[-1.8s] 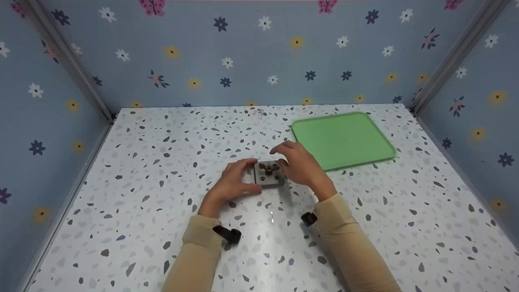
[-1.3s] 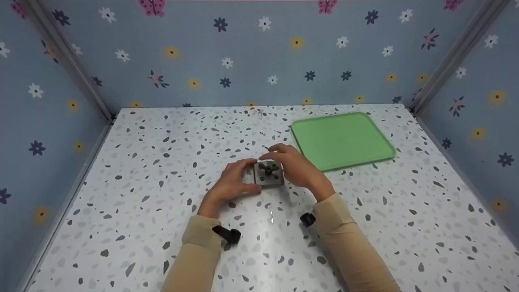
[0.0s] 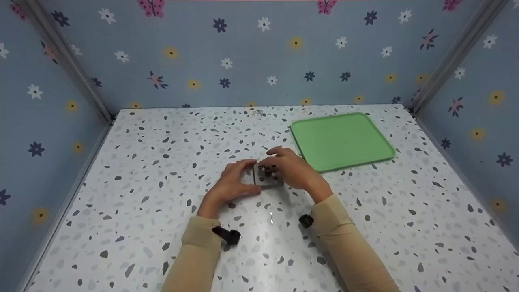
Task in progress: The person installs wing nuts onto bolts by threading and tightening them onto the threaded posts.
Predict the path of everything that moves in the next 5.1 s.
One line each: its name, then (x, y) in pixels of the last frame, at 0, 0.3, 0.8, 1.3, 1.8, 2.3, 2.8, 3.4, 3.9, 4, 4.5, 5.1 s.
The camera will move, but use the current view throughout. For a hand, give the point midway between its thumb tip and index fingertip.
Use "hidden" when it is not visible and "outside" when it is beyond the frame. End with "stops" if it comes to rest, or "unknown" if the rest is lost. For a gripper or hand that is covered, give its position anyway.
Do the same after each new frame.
right hand: (264, 164) (264, 163) (263, 163) (263, 163) (263, 163) (262, 164) (263, 164) (264, 164) (265, 164) (265, 162) (270, 154) (270, 156)

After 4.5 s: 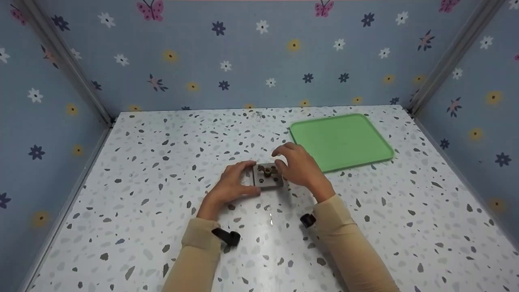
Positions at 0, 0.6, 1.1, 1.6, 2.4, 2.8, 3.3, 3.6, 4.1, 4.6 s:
right hand: (269, 155) (270, 158) (264, 164) stops

